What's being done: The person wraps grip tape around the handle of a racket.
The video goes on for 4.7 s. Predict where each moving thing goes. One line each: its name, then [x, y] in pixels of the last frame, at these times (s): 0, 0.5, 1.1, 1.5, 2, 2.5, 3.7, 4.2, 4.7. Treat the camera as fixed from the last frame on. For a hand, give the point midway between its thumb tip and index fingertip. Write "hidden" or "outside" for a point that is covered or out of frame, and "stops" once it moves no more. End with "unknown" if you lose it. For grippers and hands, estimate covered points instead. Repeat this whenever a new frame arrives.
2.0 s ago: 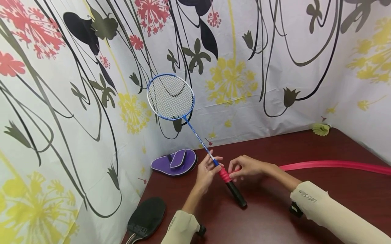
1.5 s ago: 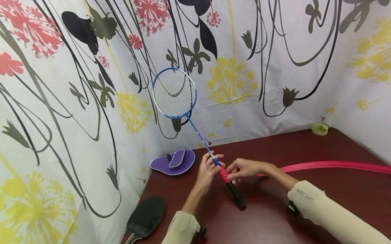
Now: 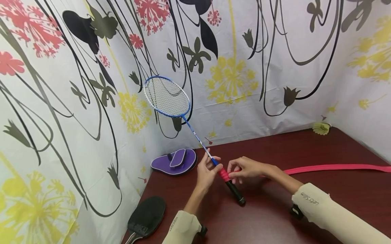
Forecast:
pink-red grip tape: [312, 168] [310, 168] [310, 169] [308, 169] [307, 169] [310, 170] [305, 170] stops

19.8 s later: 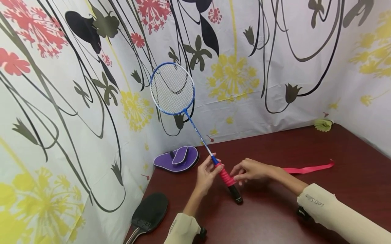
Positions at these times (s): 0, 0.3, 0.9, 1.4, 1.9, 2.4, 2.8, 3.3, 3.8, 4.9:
blue badminton racket: [192, 123] [191, 125] [184, 127] [187, 127] [189, 125] [190, 124] [192, 123] [188, 126] [189, 128] [196, 124]
pink-red grip tape: [293, 171] [292, 171] [291, 172] [287, 171] [284, 168] [293, 165] [294, 166] [291, 168] [288, 169] [283, 171]

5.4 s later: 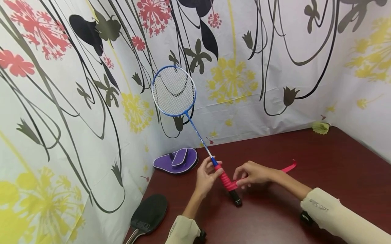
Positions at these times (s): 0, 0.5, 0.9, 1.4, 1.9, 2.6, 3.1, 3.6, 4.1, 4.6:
pink-red grip tape: [288, 169] [286, 170] [284, 170] [282, 171] [280, 173] [282, 171] [282, 171] [281, 173] [281, 176] [275, 177]
right hand: [239, 183] [237, 184] [234, 185] [232, 185] [231, 186] [235, 184] [235, 184] [234, 186] [231, 186] [230, 187]

